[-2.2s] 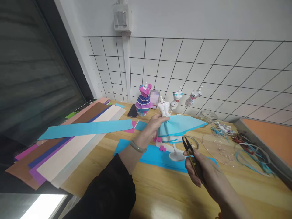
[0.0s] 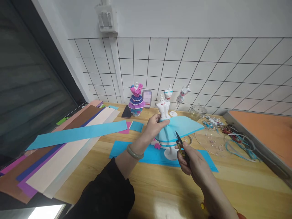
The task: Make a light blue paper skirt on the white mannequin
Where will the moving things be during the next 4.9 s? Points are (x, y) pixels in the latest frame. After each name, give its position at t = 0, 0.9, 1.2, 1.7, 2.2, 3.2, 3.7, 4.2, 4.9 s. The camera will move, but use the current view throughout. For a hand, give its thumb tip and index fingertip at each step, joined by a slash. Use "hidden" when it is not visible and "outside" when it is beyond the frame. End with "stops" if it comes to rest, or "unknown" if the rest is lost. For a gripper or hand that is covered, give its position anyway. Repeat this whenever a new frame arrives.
white mannequin with light blue paper skirt: (166, 123) (168, 123) (168, 125) (168, 125) (170, 125) (171, 125) (168, 122) (177, 135) (179, 130)
black and yellow thread snips: (182, 149) (182, 147) (182, 145) (181, 141) (183, 144) (184, 142) (201, 151) (215, 150) (186, 164)
light blue paper end piece: (189, 126) (193, 127) (193, 128) (193, 128) (188, 127) (184, 127) (183, 126) (192, 148) (186, 140)
left hand: (170, 121)/(167, 118) (173, 123)/(171, 119) (174, 123)/(172, 119) (174, 123)/(172, 120) (174, 124)/(173, 120) (174, 125)/(174, 121) (171, 121)/(170, 116) (179, 135)/(181, 130) (179, 132)/(179, 123)
right hand: (181, 141)/(178, 153) (181, 139)/(183, 159) (180, 137)/(181, 158) (179, 137)/(183, 158) (183, 138)/(181, 159) (184, 138)/(183, 159) (202, 146)/(192, 154) (201, 150)/(208, 160) (182, 163)/(182, 162)

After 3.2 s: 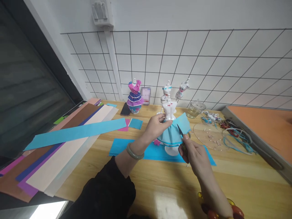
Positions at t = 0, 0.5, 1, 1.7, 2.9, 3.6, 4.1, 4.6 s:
white mannequin with light blue paper skirt: (170, 122) (167, 119) (176, 131) (178, 127) (176, 118) (178, 120) (182, 123) (182, 125)
black and yellow thread snips: (182, 138) (199, 147) (213, 146) (189, 162) (201, 142) (202, 143) (200, 142) (196, 139)
light blue paper end piece: (182, 123) (181, 122) (190, 144) (183, 136) (169, 137) (175, 139) (184, 147) (217, 146)
left hand: (173, 121)/(173, 117) (169, 118)/(169, 113) (178, 132)/(180, 126) (178, 128)/(178, 120) (176, 120)/(174, 111) (180, 121)/(176, 115) (184, 125)/(182, 119) (186, 126)/(182, 120)
right hand: (182, 135)/(182, 155) (200, 142)/(190, 149) (200, 146)/(206, 155) (181, 159)/(181, 158) (200, 149)/(199, 140) (201, 151)/(203, 137) (198, 150)/(199, 136) (200, 154)/(198, 148)

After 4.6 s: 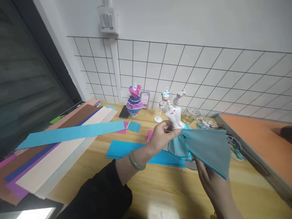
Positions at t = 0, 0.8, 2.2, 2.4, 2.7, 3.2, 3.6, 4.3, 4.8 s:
white mannequin with light blue paper skirt: (178, 129) (179, 131) (180, 132) (175, 130) (168, 126) (168, 125) (164, 121) (167, 127) (175, 136)
black and yellow thread snips: (192, 142) (184, 139) (195, 144) (202, 147) (208, 149) (221, 170) (224, 175) stops
light blue paper end piece: (210, 149) (226, 149) (235, 180) (211, 192) (182, 208) (182, 208) (179, 209) (194, 163) (190, 164)
left hand: (182, 130)/(179, 125) (184, 132)/(180, 125) (185, 133)/(180, 126) (179, 130)/(176, 126) (171, 126)/(169, 123) (170, 125)/(169, 121) (167, 120)/(165, 115) (170, 126)/(169, 121) (179, 134)/(180, 132)
right hand: (195, 157)/(193, 151) (196, 154)/(194, 158) (197, 152)/(190, 149) unknown

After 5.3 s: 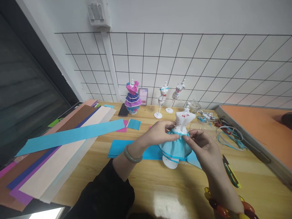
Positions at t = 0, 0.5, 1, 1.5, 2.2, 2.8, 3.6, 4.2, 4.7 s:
white mannequin with light blue paper skirt: (179, 134) (182, 138) (181, 136) (185, 143) (186, 146) (186, 143) (189, 147) (186, 143) (188, 140)
left hand: (181, 138)/(183, 131) (183, 141)/(188, 132) (183, 139)/(187, 129) (185, 148)/(187, 141) (183, 151)/(189, 143) (187, 147)/(191, 138) (189, 150)/(192, 140) (189, 146)/(191, 134) (191, 141)/(192, 131)
right hand: (184, 135)/(189, 134) (184, 138)/(192, 128) (193, 136)/(199, 121) (191, 143)/(187, 127) (190, 149)/(189, 131) (190, 145)/(197, 130) (194, 147)/(197, 128) (192, 142)/(196, 128) (192, 149)/(208, 130)

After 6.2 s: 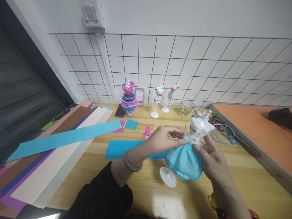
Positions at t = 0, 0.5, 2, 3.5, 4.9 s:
white mannequin with light blue paper skirt: (190, 145) (184, 140) (201, 133) (195, 112) (168, 115)
left hand: (190, 144)/(187, 135) (185, 139)/(182, 133) (178, 136)/(182, 138) (164, 114)/(162, 107) (155, 113)/(154, 104)
right hand: (192, 143)/(195, 126) (188, 141)/(198, 127) (205, 135)/(203, 128) (197, 113)/(210, 101) (184, 123)/(187, 114)

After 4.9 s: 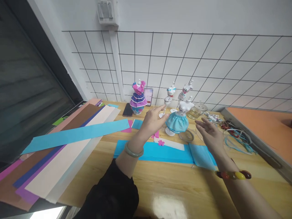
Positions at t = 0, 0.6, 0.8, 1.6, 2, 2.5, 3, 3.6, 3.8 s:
thin roll of double-sided tape: (186, 136) (187, 135) (197, 134) (231, 150) (234, 153) (277, 166) (272, 183) (277, 186) (277, 186)
left hand: (169, 114)/(167, 105) (175, 119)/(175, 111) (177, 121)/(177, 113) (205, 161)/(209, 153) (207, 165)/(209, 164) outside/(222, 218) (209, 191)/(190, 182) (177, 139)/(173, 141) (173, 134)/(171, 133)
right hand: (197, 126)/(200, 117) (185, 139)/(186, 138) (193, 139)/(194, 141) (244, 156)/(244, 158) (245, 160)/(245, 160) (261, 173)/(260, 172) (253, 180)/(252, 183) (188, 124)/(190, 117) (177, 118)/(180, 111)

